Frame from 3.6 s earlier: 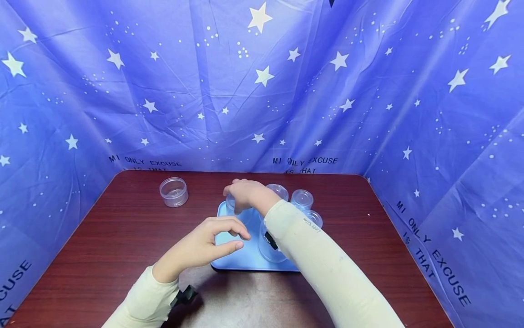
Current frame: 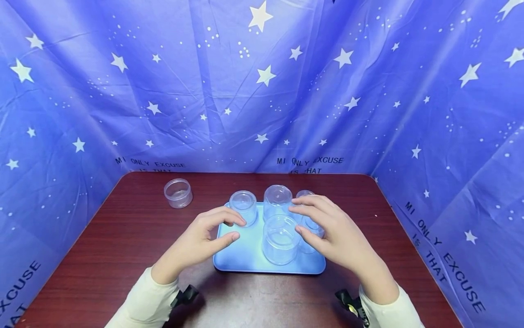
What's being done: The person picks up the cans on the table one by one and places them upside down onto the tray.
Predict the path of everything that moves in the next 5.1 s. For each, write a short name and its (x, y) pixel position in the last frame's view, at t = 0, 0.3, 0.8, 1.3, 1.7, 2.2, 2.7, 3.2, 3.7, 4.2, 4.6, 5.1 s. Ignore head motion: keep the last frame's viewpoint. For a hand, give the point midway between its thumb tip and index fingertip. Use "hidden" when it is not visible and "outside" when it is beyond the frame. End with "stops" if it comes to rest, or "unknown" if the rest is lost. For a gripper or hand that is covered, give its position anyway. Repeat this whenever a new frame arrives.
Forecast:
left hand: (248, 232) (249, 231) (252, 231) (250, 223) (246, 215) (235, 203) (223, 191) (213, 185) (207, 180) (202, 179) (199, 181) (198, 184)
right hand: (300, 221) (300, 223) (299, 226) (295, 233) (294, 234) (294, 237) (294, 238) (293, 239) (294, 241) stops

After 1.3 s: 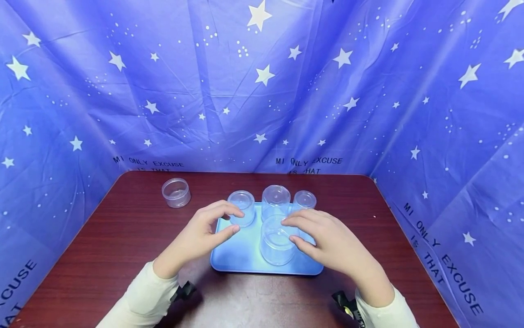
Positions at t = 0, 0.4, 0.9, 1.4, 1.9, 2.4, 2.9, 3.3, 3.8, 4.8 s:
left hand: (248, 224) (243, 216) (233, 203) (221, 191) (211, 184) (205, 180) (200, 179) (197, 181) (196, 183) (190, 186)
right hand: (293, 233) (292, 235) (292, 238) (292, 238) (291, 240) (292, 242) (292, 243) stops

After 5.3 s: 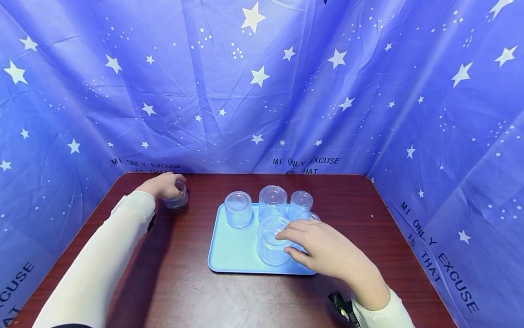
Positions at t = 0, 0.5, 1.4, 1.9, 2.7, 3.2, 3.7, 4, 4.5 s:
clear plastic can: (175, 195) (175, 194) (176, 194) (179, 191) (181, 185) (180, 180) (181, 180) (184, 181) (185, 180)
left hand: (190, 189) (190, 190) (190, 190) (191, 185) (189, 177) stops

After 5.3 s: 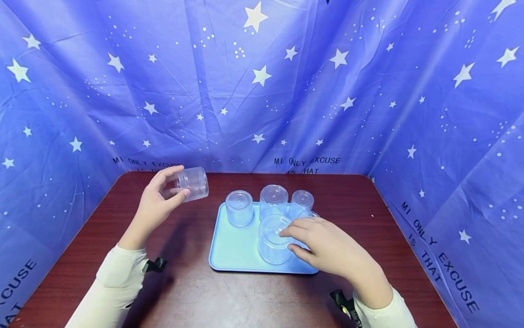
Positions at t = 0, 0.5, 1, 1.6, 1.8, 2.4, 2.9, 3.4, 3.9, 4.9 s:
clear plastic can: (192, 184) (198, 188) (210, 194) (218, 203) (222, 205) (227, 209) (229, 210) (233, 212) (241, 217) (250, 224)
left hand: (192, 181) (196, 185) (208, 192) (217, 201) (220, 204) (225, 208) (227, 209) (231, 212) (238, 217) (248, 225)
right hand: (292, 244) (292, 243) (294, 236) (297, 228) (296, 227) (296, 225) (295, 223) (291, 220) (285, 224) (274, 228)

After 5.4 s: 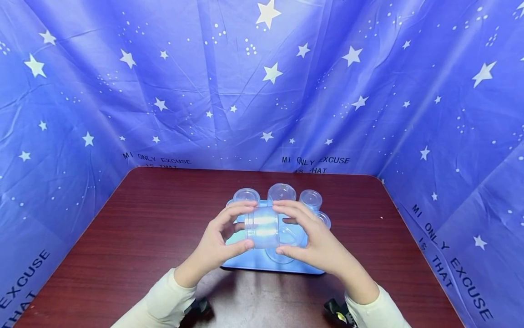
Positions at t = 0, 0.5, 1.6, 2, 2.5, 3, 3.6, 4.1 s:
clear plastic can: (262, 227) (262, 229) (261, 228) (261, 226) (259, 224) (257, 221) (252, 214) (246, 211)
left hand: (260, 227) (260, 228) (259, 226) (257, 225) (254, 222) (247, 217) (226, 200) (219, 193)
right hand: (282, 230) (281, 233) (280, 231) (280, 230) (278, 227) (275, 224) (265, 214) (253, 210)

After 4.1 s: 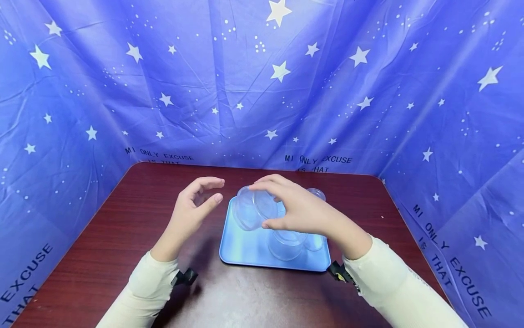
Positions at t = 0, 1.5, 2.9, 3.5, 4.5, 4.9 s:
clear plastic can: (255, 209) (242, 221) (248, 231) (246, 234) stops
right hand: (261, 208) (241, 221) (246, 234) (244, 236) stops

